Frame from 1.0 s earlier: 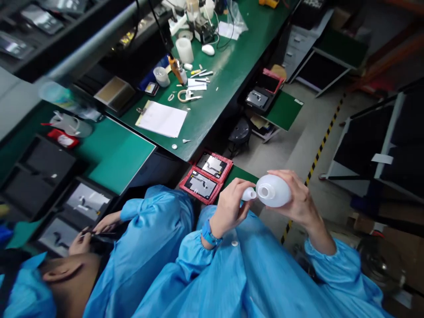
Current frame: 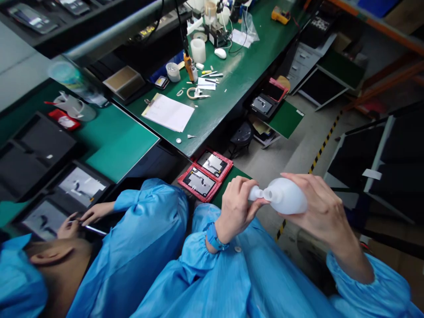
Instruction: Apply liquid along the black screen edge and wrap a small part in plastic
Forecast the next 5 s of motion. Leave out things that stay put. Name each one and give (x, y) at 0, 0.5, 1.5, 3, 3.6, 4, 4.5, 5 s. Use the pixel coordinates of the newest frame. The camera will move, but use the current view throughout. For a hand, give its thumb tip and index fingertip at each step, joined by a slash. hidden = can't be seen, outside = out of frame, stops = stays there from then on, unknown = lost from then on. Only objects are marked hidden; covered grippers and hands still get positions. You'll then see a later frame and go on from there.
large white bottle with yellow label: (286, 196) (289, 196) (288, 196) (282, 194) (280, 193) (279, 193) (275, 193) (255, 172)
small dropper bottle: (255, 193) (257, 192) (258, 193) (255, 190) (255, 190) (254, 189) (250, 192) (223, 182)
left hand: (267, 196)/(259, 186) (268, 196)/(260, 186) (270, 198)/(260, 185) (265, 195)/(257, 183) (265, 196)/(257, 182) (264, 195)/(257, 183) (262, 201)/(257, 186) (232, 182)/(229, 175)
right hand: (278, 200)/(279, 175) (282, 200)/(282, 174) (286, 198)/(284, 175) (284, 195)/(279, 170) (283, 195)/(278, 171) (282, 195)/(277, 171) (272, 197)/(271, 172) (245, 180)/(255, 157)

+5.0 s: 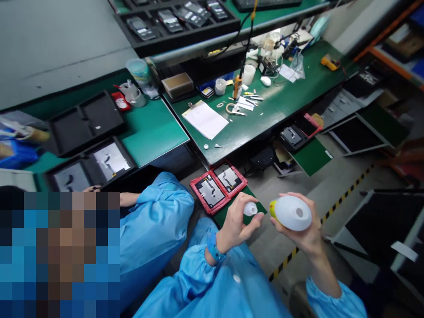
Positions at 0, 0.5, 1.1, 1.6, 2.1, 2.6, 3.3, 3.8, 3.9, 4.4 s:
large white bottle with yellow label: (291, 213) (249, 155) (230, 135) stops
small dropper bottle: (250, 209) (221, 174) (212, 162) (208, 161) (208, 162) (204, 165) stops
small pointed nozzle cap: (218, 146) (218, 146) (218, 146) (218, 146) (214, 146) (205, 163) (203, 166) (202, 166) (203, 166) (206, 166)
left hand: (261, 213)/(258, 204) (227, 173)/(228, 172) (216, 160)/(217, 162) (212, 160)/(214, 161) (213, 159)/(214, 160) (180, 165)/(193, 163) (198, 165)/(202, 161) (164, 168)/(178, 165) stops
right hand: (270, 213)/(288, 194) (237, 160)/(255, 150) (223, 137)/(237, 132) (220, 149)/(225, 147) (212, 147)/(216, 147) (211, 166)/(204, 163) (203, 168)/(209, 166) (199, 167)/(210, 165) (199, 168)/(209, 164) (201, 170)/(218, 168)

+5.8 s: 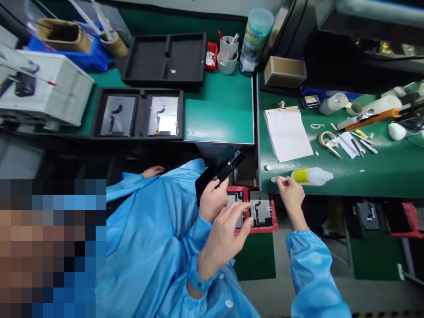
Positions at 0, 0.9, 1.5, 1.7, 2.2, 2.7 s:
black screen panel with clear film: (219, 171) (235, 151) (288, 256) (289, 287) (294, 301) outside
left hand: (250, 219)/(254, 207) (222, 193)/(216, 181) (309, 304)/(281, 201) outside/(292, 231) outside/(295, 245) outside/(305, 263)
right hand: (277, 176)/(281, 186) (242, 166)/(235, 168) outside/(339, 307) outside outside unknown

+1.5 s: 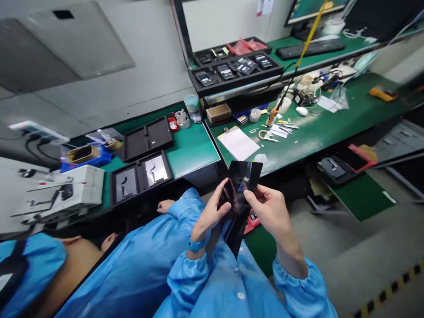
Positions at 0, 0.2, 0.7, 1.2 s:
black screen panel with clear film: (240, 201) (247, 218) (256, 226) (264, 237)
left hand: (228, 202)/(226, 178) (237, 216)/(239, 190) (254, 227)/(247, 197) (260, 232)/(252, 202)
right hand: (242, 189)/(243, 199) (251, 205)/(250, 212) (264, 216)/(262, 224) (276, 222)/(284, 238)

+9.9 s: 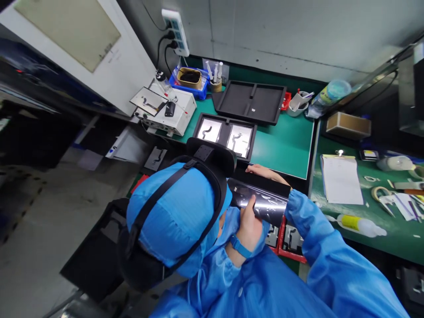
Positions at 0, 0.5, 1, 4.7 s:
left hand: (253, 193)/(251, 188) (250, 194)/(249, 188) (261, 194)/(256, 187) (226, 231)/(224, 228)
right hand: (242, 169)/(250, 174) (239, 170)/(247, 175) (251, 167)/(257, 174) (279, 251)/(281, 259)

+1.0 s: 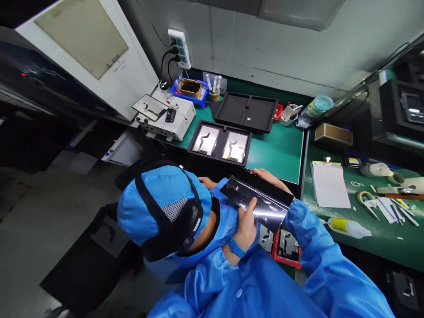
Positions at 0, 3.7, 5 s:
black screen panel with clear film: (258, 201) hidden (223, 154)
left hand: (256, 196)/(251, 190) (222, 233)/(221, 231) (256, 239)/(257, 242)
right hand: (246, 171)/(252, 177) (274, 256)/(276, 264) (299, 210)/(299, 207)

